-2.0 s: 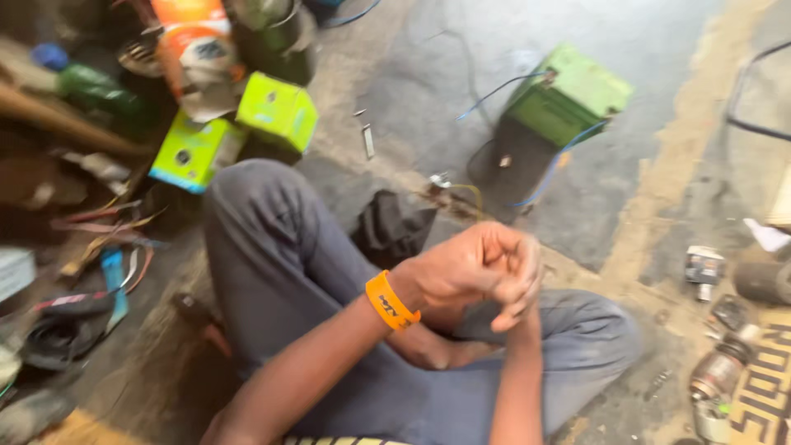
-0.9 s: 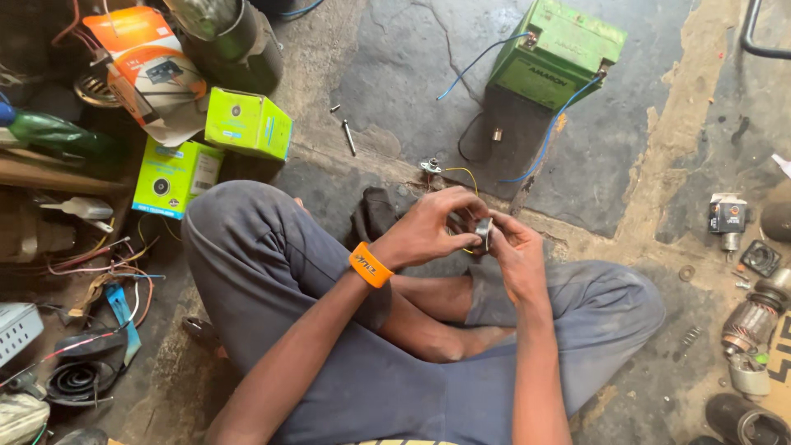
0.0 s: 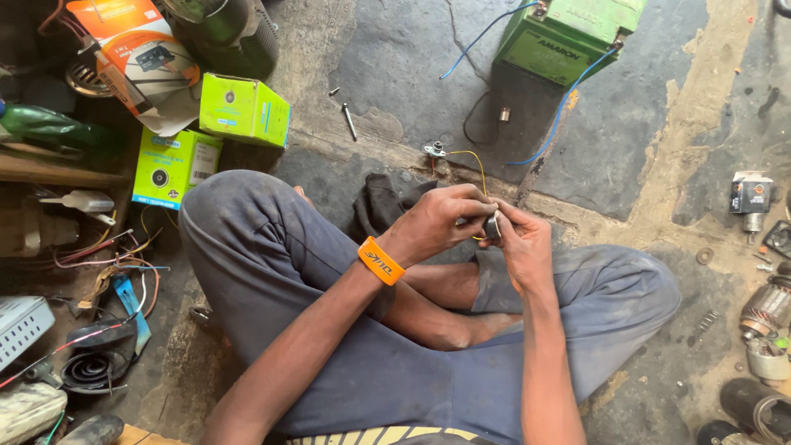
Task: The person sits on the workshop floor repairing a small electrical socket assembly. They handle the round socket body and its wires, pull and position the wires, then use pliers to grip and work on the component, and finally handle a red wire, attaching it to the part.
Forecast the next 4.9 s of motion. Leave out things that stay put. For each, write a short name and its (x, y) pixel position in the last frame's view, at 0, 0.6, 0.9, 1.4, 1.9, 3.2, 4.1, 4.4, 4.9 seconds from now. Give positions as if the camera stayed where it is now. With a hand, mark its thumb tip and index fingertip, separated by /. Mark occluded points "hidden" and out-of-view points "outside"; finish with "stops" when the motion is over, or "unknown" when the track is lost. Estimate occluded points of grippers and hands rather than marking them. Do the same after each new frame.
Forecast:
roll of black electrical tape: (492, 226) (496, 221) (498, 219) (489, 228) (488, 224) (491, 214) (481, 215) (476, 215) (473, 220)
left hand: (484, 223)/(493, 208) (483, 214)/(495, 197) (485, 220)/(488, 208) (478, 232)/(478, 216) (477, 215)/(468, 208) (482, 228)/(479, 195) (479, 229)/(474, 218) (482, 223)/(468, 212) (478, 196)/(461, 193)
right hand: (497, 214)/(487, 199) (502, 208)/(492, 193) (504, 208)/(494, 194) (489, 215)/(479, 205) (491, 215)/(479, 201) (478, 237)/(488, 179) (474, 246)/(478, 197) (469, 236)/(481, 205) (478, 232)/(482, 233)

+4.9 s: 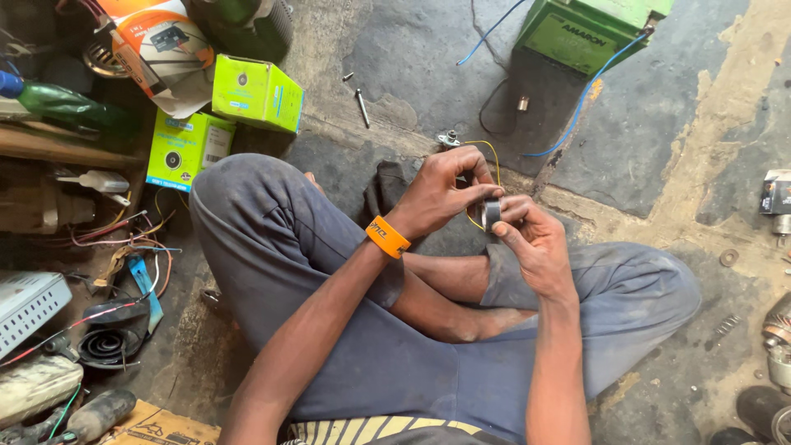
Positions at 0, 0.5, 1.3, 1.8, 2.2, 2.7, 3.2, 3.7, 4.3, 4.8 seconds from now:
roll of black electrical tape: (491, 215) (508, 220) (540, 205) (523, 207) (518, 199) (513, 203) (499, 203) (496, 209) (488, 205) (488, 204)
left hand: (497, 189)/(479, 186) (498, 203)/(479, 192) (493, 188)/(490, 168) (498, 208)/(497, 165) (497, 211)/(500, 168) (494, 217)/(500, 170) (491, 211)/(504, 167) (487, 217)/(495, 212) (487, 192)/(497, 178) (486, 183)/(491, 171)
right hand: (495, 227)/(499, 228) (525, 225)/(513, 212) (570, 220)/(552, 206) (553, 221)/(529, 202) (525, 227)/(521, 193) (499, 227)/(506, 195) (489, 229)/(491, 194) (486, 223)/(486, 204) (489, 214)/(483, 201) (494, 217)/(489, 202)

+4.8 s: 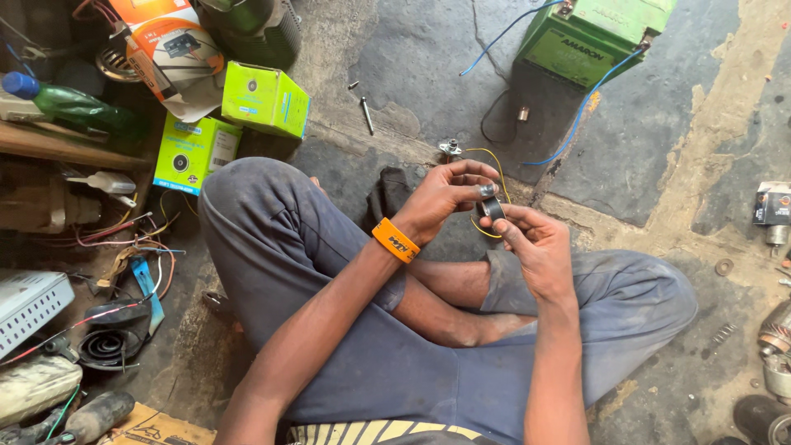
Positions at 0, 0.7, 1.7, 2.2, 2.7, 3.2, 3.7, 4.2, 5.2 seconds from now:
roll of black electrical tape: (491, 211) (504, 217) (505, 204) (496, 200) (496, 202) (498, 214) (506, 226) (500, 211) (492, 207)
left hand: (489, 190)/(494, 179) (485, 206)/(488, 192) (498, 232)/(495, 192) (490, 216)/(477, 163) (482, 197)/(479, 158) (488, 188)/(494, 184) (495, 232)/(495, 211) (493, 244)/(504, 204) (489, 192)/(501, 185)
right hand: (497, 224)/(491, 210) (539, 215)/(518, 205) (522, 229)/(517, 188) (500, 223)/(510, 194) (502, 226)/(514, 199) (513, 228)/(526, 206) (526, 222)/(537, 188) (516, 232)/(509, 186) (501, 216)/(506, 189)

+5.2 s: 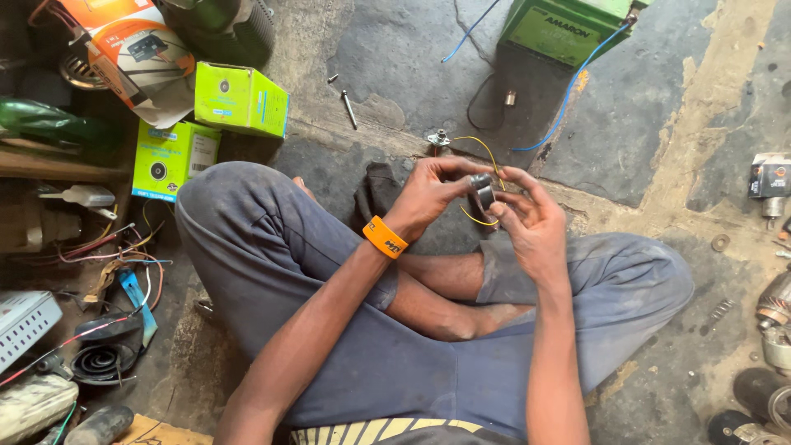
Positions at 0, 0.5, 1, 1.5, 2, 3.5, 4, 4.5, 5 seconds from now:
roll of black electrical tape: (483, 198) (491, 204) (491, 206) (566, 191) (559, 201) stops
left hand: (479, 183)/(490, 174) (487, 192)/(490, 189) (481, 181)/(483, 181) (446, 139)/(458, 134) (463, 144)/(462, 167) (495, 193)/(475, 214) (402, 119)/(412, 112) (439, 155)/(438, 137) (446, 128)/(448, 118)
right hand: (493, 207)/(497, 178) (487, 212)/(482, 197) (479, 199)/(483, 211) (535, 203)/(563, 181) (548, 184)/(573, 166) (518, 186)/(500, 193) (570, 157)/(556, 152) (509, 172)/(503, 167) (482, 158)/(479, 143)

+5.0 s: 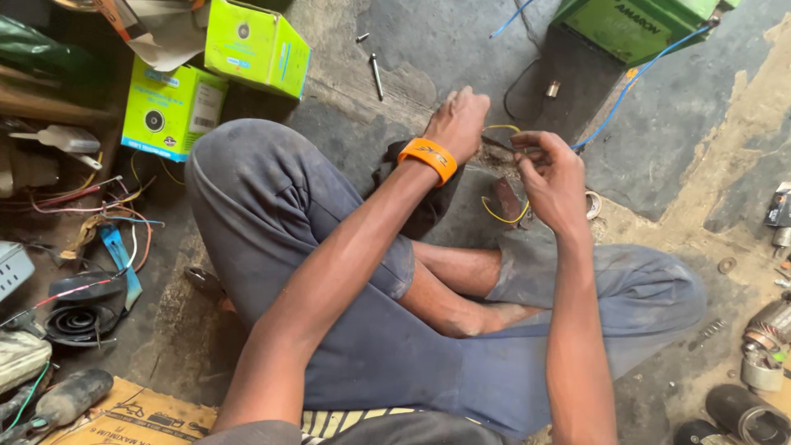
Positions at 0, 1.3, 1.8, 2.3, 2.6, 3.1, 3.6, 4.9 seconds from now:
metal bulb socket with yellow wire: hidden (523, 163) (524, 165) (523, 159) (519, 162) (519, 157) (509, 154) (495, 154)
left hand: (483, 115)/(488, 104) (519, 171)/(530, 152) (529, 172)/(535, 156) (519, 168)/(528, 144) (517, 172)/(526, 153) (518, 167)/(526, 155) (505, 161)/(509, 145) (491, 160)/(492, 145)
right hand: (519, 152)/(517, 136) (542, 175)/(548, 166) (539, 173)/(538, 163) (527, 168)/(524, 154) (523, 168)/(518, 156) (515, 168)/(504, 157) (530, 172)/(529, 153) (551, 176)/(588, 156)

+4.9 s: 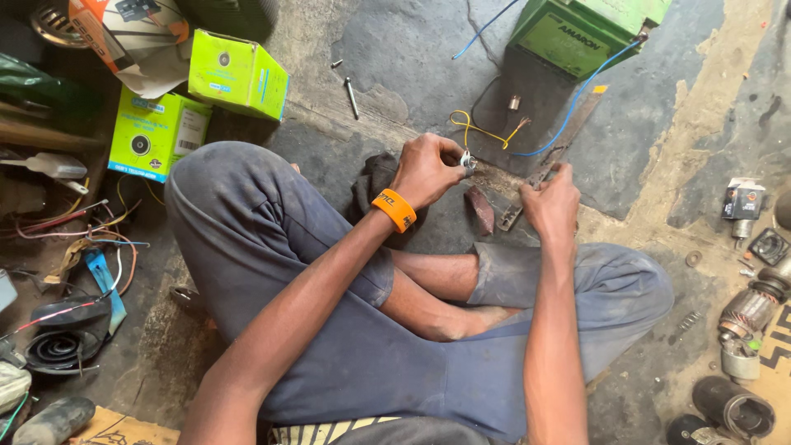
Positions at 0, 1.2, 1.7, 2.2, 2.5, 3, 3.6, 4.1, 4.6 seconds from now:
metal bulb socket with yellow wire: (467, 162) (457, 174) (454, 168) (464, 169) (470, 167) (472, 168) (472, 172) (475, 172) (494, 189)
reddish-brown piece of sandpaper: (481, 210) (471, 190) (491, 176) (497, 172) (496, 171) (499, 182) (490, 171) (509, 170) (504, 165)
left hand: (464, 167)/(464, 154) (462, 177)/(456, 168) (457, 169)/(451, 164) (468, 170)/(463, 158) (470, 171)/(473, 168) (472, 172)/(473, 168) (471, 176)/(479, 172) (477, 174)/(483, 171) (485, 186)/(494, 178)
right hand: (522, 181)/(554, 162) (473, 175)/(476, 167) (493, 166)/(493, 155) (488, 169)/(488, 160) (490, 169)/(487, 158) (504, 167)/(498, 160) (484, 172)/(486, 161) (503, 169)/(501, 167) (505, 156)/(499, 153)

